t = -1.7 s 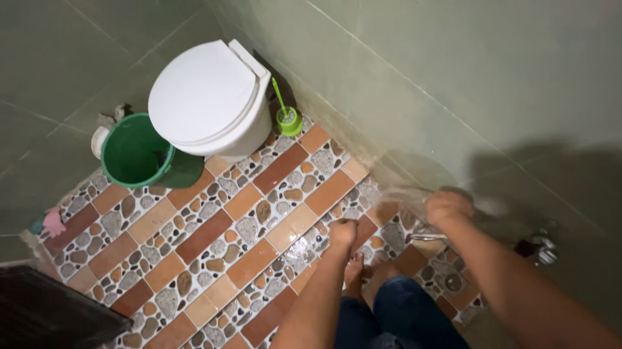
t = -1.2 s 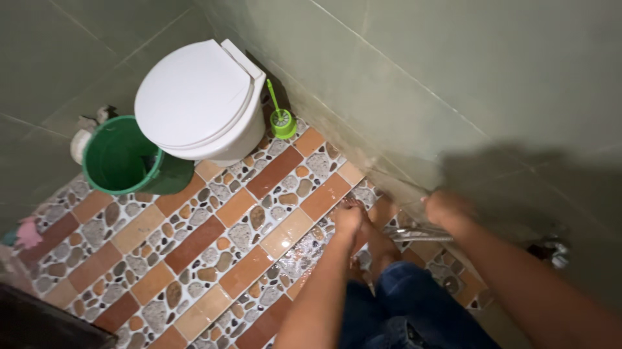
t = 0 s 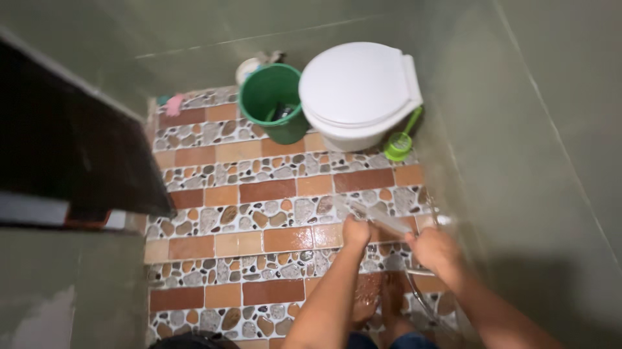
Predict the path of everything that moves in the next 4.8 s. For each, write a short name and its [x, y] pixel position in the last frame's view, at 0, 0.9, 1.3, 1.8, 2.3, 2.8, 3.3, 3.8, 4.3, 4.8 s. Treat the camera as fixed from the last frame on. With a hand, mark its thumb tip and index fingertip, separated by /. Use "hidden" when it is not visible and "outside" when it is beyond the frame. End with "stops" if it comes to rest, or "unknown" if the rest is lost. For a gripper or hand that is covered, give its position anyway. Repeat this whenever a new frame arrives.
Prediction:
chrome bidet sprayer with metal hose: [415, 240] [306, 149] [257, 128] [252, 142] [210, 154] [183, 158] [171, 156] [181, 185] [206, 231] [195, 279]
left hand: [362, 223]/[358, 215] [279, 167]/[273, 164] [239, 146]/[239, 143] [241, 181]/[241, 178] [206, 173]/[201, 178] [183, 188]/[175, 191] [196, 196]/[192, 194] [213, 217]/[212, 214] [220, 255]/[218, 251] [218, 293]/[220, 294]
right hand: [406, 235]/[421, 246] [299, 147]/[317, 155] [248, 127]/[267, 132] [245, 141]/[262, 143] [202, 158]/[218, 158] [175, 159]/[192, 157] [164, 159]/[178, 153] [173, 188]/[190, 180] [202, 238]/[216, 222] [193, 288]/[208, 267]

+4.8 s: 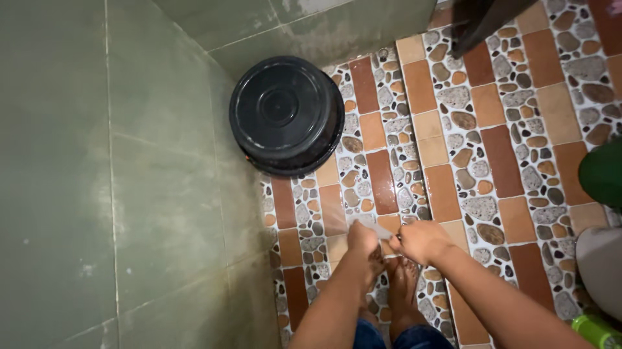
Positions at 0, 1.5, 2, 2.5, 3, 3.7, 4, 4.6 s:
chrome bidet sprayer with metal hose: [399, 238] [445, 257] [456, 313] outside outside outside outside outside
left hand: [369, 226]/[366, 224] [399, 234]/[399, 231] [433, 261]/[428, 254] [441, 281]/[429, 272] [445, 313]/[444, 304] outside outside outside/[479, 346]
right hand: [392, 240]/[413, 248] [450, 253]/[459, 255] [455, 281]/[450, 296] [435, 337]/[426, 328] outside outside outside outside

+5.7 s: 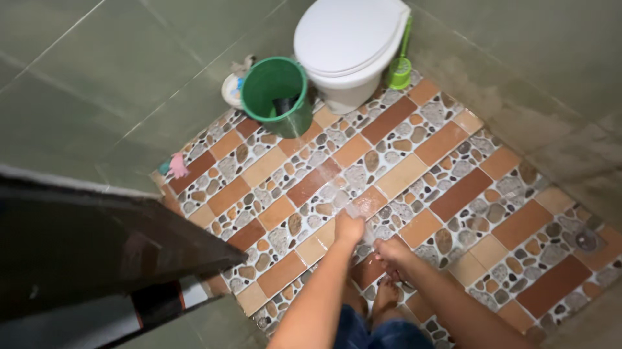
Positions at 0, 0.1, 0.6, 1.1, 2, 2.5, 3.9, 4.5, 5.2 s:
chrome bidet sprayer with metal hose: [385, 258] [381, 257] [373, 248] [370, 225] [368, 200] [364, 207] outside outside outside
left hand: [360, 215]/[351, 209] [358, 220]/[350, 212] [354, 232]/[347, 228] [346, 226]/[345, 222] [333, 174]/[335, 175] [342, 187]/[337, 187] [469, 321]/[462, 316] outside outside
right hand: [377, 241]/[379, 255] [373, 240]/[376, 253] [369, 238]/[373, 250] [362, 220]/[376, 218] [372, 201]/[373, 205] [366, 210]/[367, 212] outside outside outside

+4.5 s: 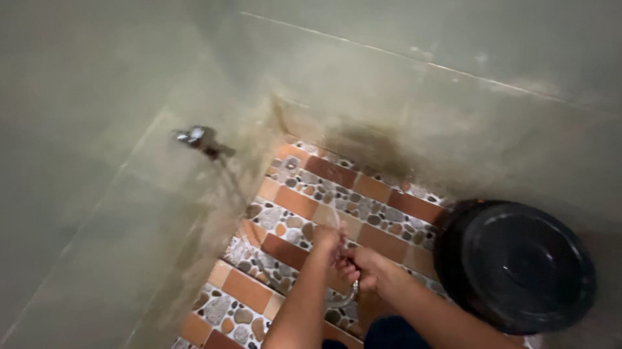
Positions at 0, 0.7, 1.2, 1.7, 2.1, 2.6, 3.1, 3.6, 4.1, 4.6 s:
chrome bidet sprayer with metal hose: [354, 273] [422, 209] [375, 187] [336, 172] [341, 171] [348, 179] [340, 180] [337, 179] [335, 179] [309, 181]
left hand: [346, 228]/[347, 236] [428, 203]/[424, 206] [375, 184]/[372, 196] [342, 169]/[342, 177] [334, 186]/[334, 191] [315, 185]/[316, 189] [306, 183]/[308, 188] [301, 184]/[304, 187] [305, 187]/[307, 190] [298, 171]/[293, 170]
right hand: [342, 254]/[344, 262] [413, 207]/[411, 210] [371, 187]/[372, 190] [332, 171]/[333, 176] [334, 160]/[341, 170] [348, 178]/[356, 182] [341, 181]/[347, 184] [338, 181]/[346, 185] [329, 182]/[338, 186] [300, 183]/[315, 189]

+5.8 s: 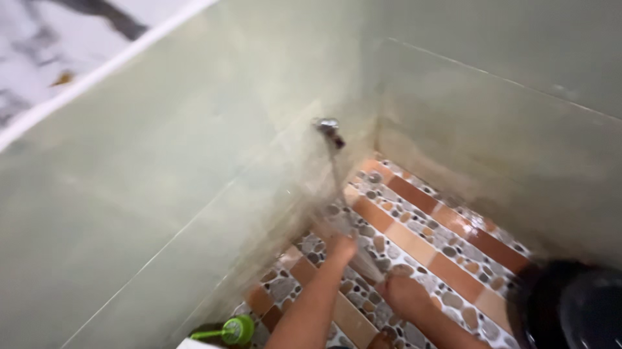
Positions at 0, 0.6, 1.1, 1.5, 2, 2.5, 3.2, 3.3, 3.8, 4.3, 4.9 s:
chrome bidet sprayer with metal hose: [387, 283] [337, 315] outside outside outside outside outside outside outside outside [421, 266]
left hand: [355, 232]/[346, 236] [292, 272]/[286, 275] [276, 315]/[273, 316] outside outside outside outside outside outside [332, 342]/[329, 333] [414, 255]/[414, 260]
right hand: [382, 283]/[392, 284] [337, 325]/[341, 323] outside outside outside outside outside outside outside outside [410, 252]/[400, 259]

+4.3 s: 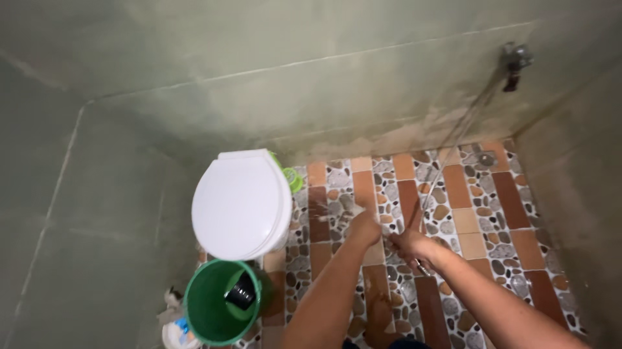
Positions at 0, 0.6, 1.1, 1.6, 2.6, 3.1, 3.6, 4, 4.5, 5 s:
chrome bidet sprayer with metal hose: [404, 250] [500, 228] [519, 212] [530, 210] outside [550, 254] outside outside outside outside
left hand: [376, 223]/[377, 218] [509, 209]/[499, 219] [516, 203]/[516, 214] [531, 202]/[538, 209] outside [559, 245]/[550, 232] outside outside outside outside
right hand: [392, 237]/[400, 253] [497, 215]/[481, 214] [531, 197]/[522, 196] [537, 192]/[526, 193] outside [555, 234]/[539, 231] outside outside outside outside

